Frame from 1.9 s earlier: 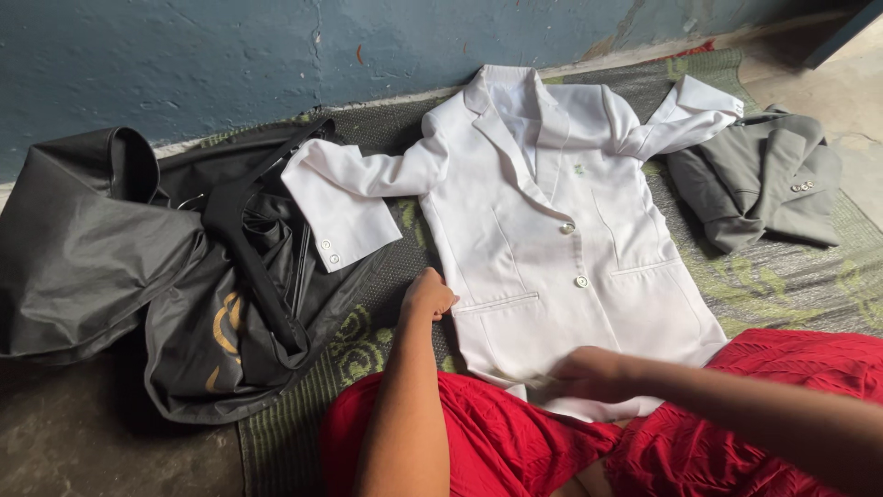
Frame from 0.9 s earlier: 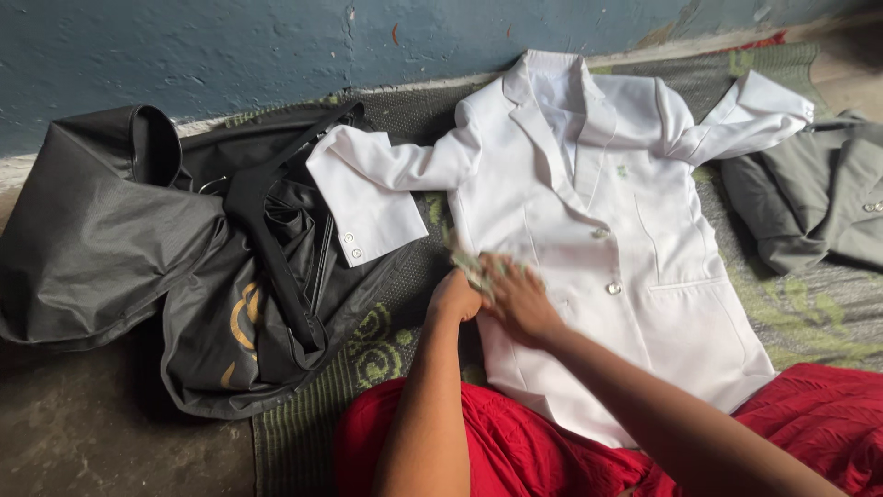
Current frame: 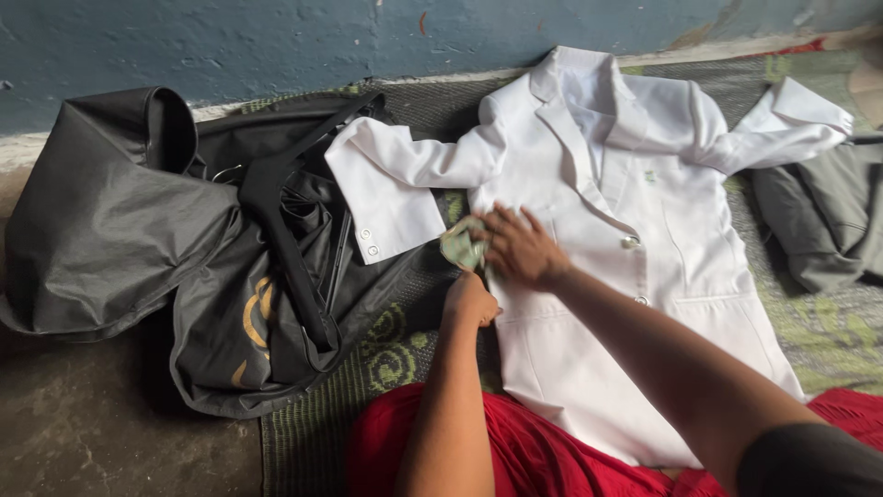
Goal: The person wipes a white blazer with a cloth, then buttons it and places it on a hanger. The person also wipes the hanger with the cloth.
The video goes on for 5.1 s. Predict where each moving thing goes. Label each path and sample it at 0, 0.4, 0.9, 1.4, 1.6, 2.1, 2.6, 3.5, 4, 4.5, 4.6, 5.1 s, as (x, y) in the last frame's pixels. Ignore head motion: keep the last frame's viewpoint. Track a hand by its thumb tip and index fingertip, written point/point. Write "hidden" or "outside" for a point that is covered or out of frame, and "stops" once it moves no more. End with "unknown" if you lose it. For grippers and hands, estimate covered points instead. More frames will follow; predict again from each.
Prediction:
green patterned cloth: (465, 246) (459, 214) (496, 289) (478, 232) (515, 329) (678, 298) (678, 276) (619, 222) (615, 225) (596, 225) (581, 241) (621, 270)
left hand: (499, 310)/(465, 283) (495, 307)/(473, 294) (494, 301)/(472, 285) (477, 298)/(469, 290) (480, 297)/(467, 283) (578, 342)/(570, 299) (622, 373)/(594, 328) (608, 345)/(580, 317) (554, 306)/(525, 268) stops
right hand: (487, 254)/(473, 224) (476, 239)/(472, 208) (517, 314)/(501, 279) (507, 250)/(494, 231) (550, 361)/(533, 343) (692, 328)/(689, 325) (705, 309)/(697, 289) (633, 262)/(625, 235) (632, 263)/(619, 233) (646, 245)/(618, 234) (604, 276)/(579, 259) (646, 296)/(638, 297)

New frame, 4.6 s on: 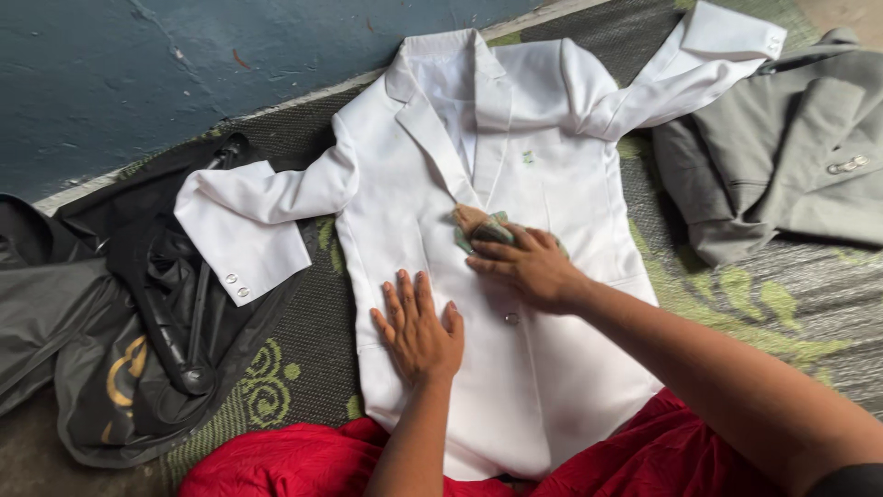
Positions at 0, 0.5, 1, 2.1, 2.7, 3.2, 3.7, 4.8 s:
green patterned cloth: (483, 232) (526, 258) (546, 277) (572, 196) (547, 193) (504, 254) (508, 278) (528, 300)
right hand: (510, 266)/(484, 251) (557, 282)/(544, 286) (576, 272)/(555, 267) (574, 214)/(567, 185) (556, 216)/(536, 197) (521, 259)/(507, 261) (525, 272)/(498, 267) (498, 272)/(490, 266)

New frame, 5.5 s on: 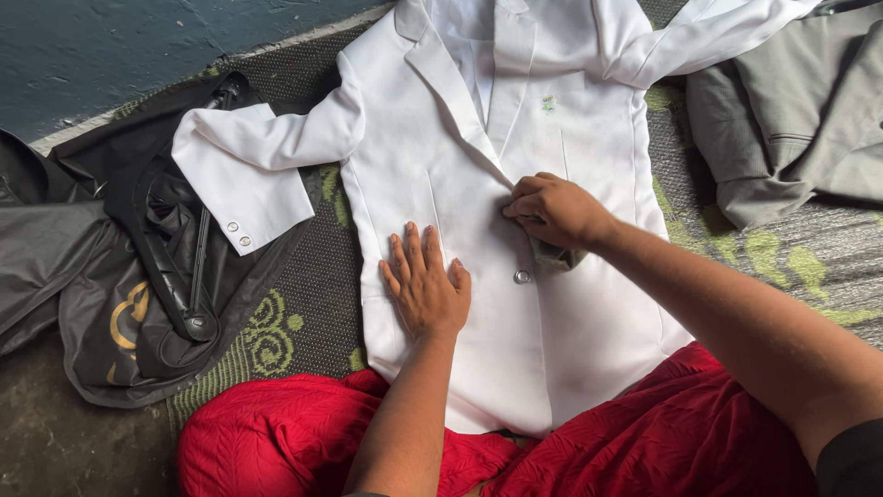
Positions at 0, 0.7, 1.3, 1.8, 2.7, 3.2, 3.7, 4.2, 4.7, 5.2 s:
white blazer: (506, 210) (506, 210) (506, 210) (506, 210) (530, 202) (502, 220) (516, 210) stops
green patterned cloth: (552, 251) (539, 271) (539, 331) (520, 285) (436, 319) (481, 267) (400, 323) (398, 277) (413, 259) (487, 235)
left hand: (455, 266)/(426, 229) (454, 266)/(426, 230) (516, 349)/(484, 293) (412, 342)/(389, 307) (261, 229)/(252, 220) (335, 297)/(326, 282) (400, 255)/(435, 259) (365, 252)/(421, 234) (369, 249)/(418, 233) (364, 239)/(412, 232)
right hand: (523, 225)/(508, 216) (526, 231)/(518, 224) (543, 314)/(539, 302) (519, 284)/(534, 252) (456, 356)/(433, 324) (482, 252)/(488, 211) (418, 350)/(403, 336) (423, 321)/(398, 293) (434, 295)/(410, 266) (507, 244)/(492, 214)

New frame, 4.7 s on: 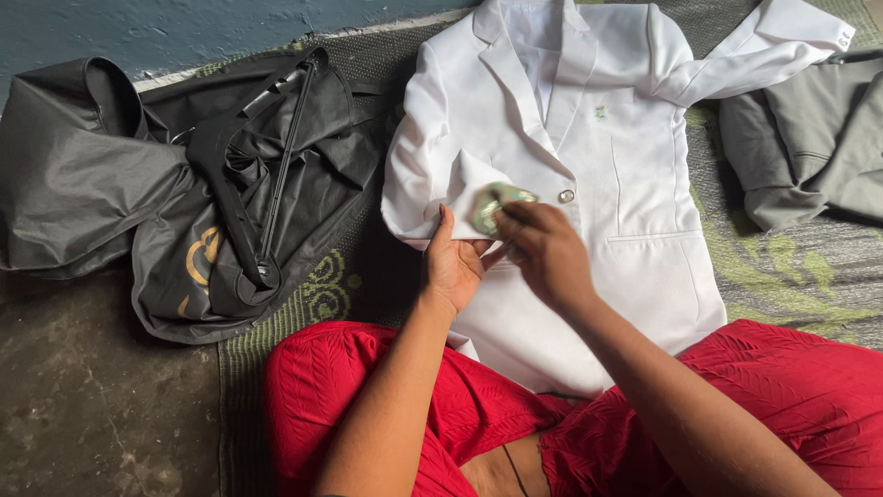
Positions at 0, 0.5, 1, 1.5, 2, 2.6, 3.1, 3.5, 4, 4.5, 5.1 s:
green patterned cloth: (497, 208) (549, 204) (478, 214) (477, 214) (554, 233) (509, 210) (520, 198) (539, 197) (537, 213) (533, 234) (536, 228)
left hand: (440, 208)/(480, 202) (434, 199)/(472, 203) (447, 215)/(479, 207) (459, 211)/(489, 202) (486, 226)/(485, 216) (464, 211)/(479, 213) (475, 226)/(478, 225) (479, 232)/(478, 234) (474, 230)/(481, 232) (472, 226)/(481, 230) (472, 223)/(477, 231)
right hand: (509, 244)/(496, 213) (565, 214)/(557, 186) (482, 281)/(469, 223) (510, 255)/(490, 213) (568, 198)/(551, 189) (505, 238)/(494, 218) (539, 207)/(527, 194) (553, 213)/(535, 198) (535, 214)/(519, 186) (540, 208)/(532, 192) (540, 205)/(529, 178)

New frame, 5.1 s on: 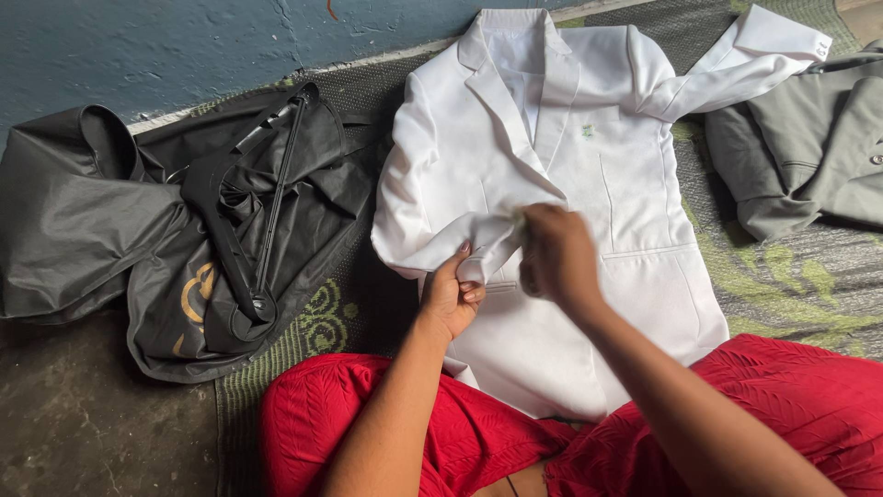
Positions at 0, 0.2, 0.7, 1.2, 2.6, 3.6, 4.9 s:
green patterned cloth: (526, 251) (502, 227) (533, 223) (551, 210) (498, 240) (541, 219) (503, 246)
left hand: (464, 246)/(469, 254) (468, 249)/(473, 252) (472, 251)/(475, 259) (465, 245)/(469, 253) (461, 242)/(491, 230) (466, 250)/(486, 248) (451, 285)/(449, 249)
right hand: (529, 228)/(516, 203) (520, 244)/(512, 211) (546, 220)/(538, 195) (559, 207)/(554, 181) (503, 242)/(498, 210) (553, 239)/(547, 197) (518, 272)/(511, 252)

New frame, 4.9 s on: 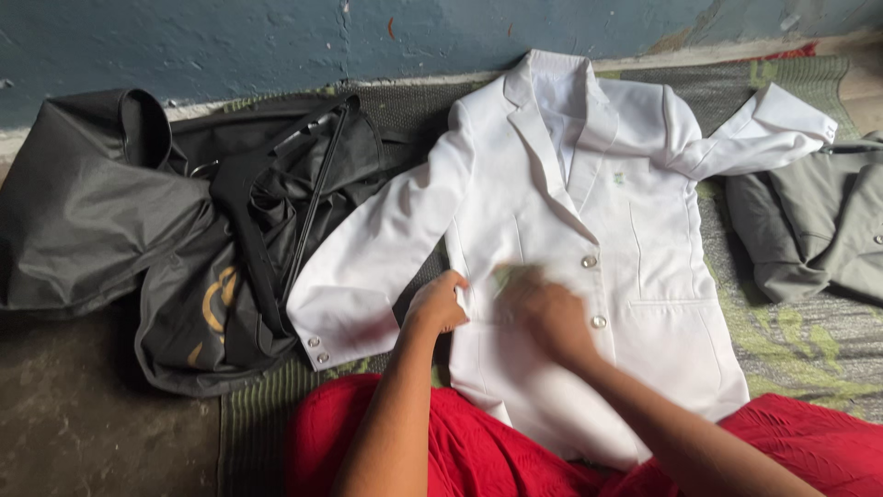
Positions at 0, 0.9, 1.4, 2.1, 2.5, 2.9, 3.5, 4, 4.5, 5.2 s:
white blazer: (582, 262) (583, 254) (587, 269) (607, 281) (607, 269) (604, 267) (612, 273) (629, 276) (634, 319) (592, 302)
green patterned cloth: (516, 284) (615, 194) (507, 260) (536, 234) (534, 194) (529, 221) (618, 248) (674, 249) (560, 279) (606, 199)
left hand: (461, 318)/(461, 282) (466, 298)/(468, 271) (438, 258)/(428, 251) (569, 418)/(564, 411) (556, 417)/(561, 419) (562, 415)/(566, 413) (524, 241)/(507, 227) (558, 226)/(533, 193) (529, 340)/(531, 303) (520, 333)/(525, 317)
right hand: (530, 311)/(523, 291) (592, 216)/(592, 199) (515, 297)/(498, 264) (560, 263)/(553, 252) (555, 201)/(553, 181) (546, 252)/(540, 226) (618, 267)/(617, 251) (713, 222)/(713, 210) (550, 273)/(556, 260) (594, 223)/(600, 212)

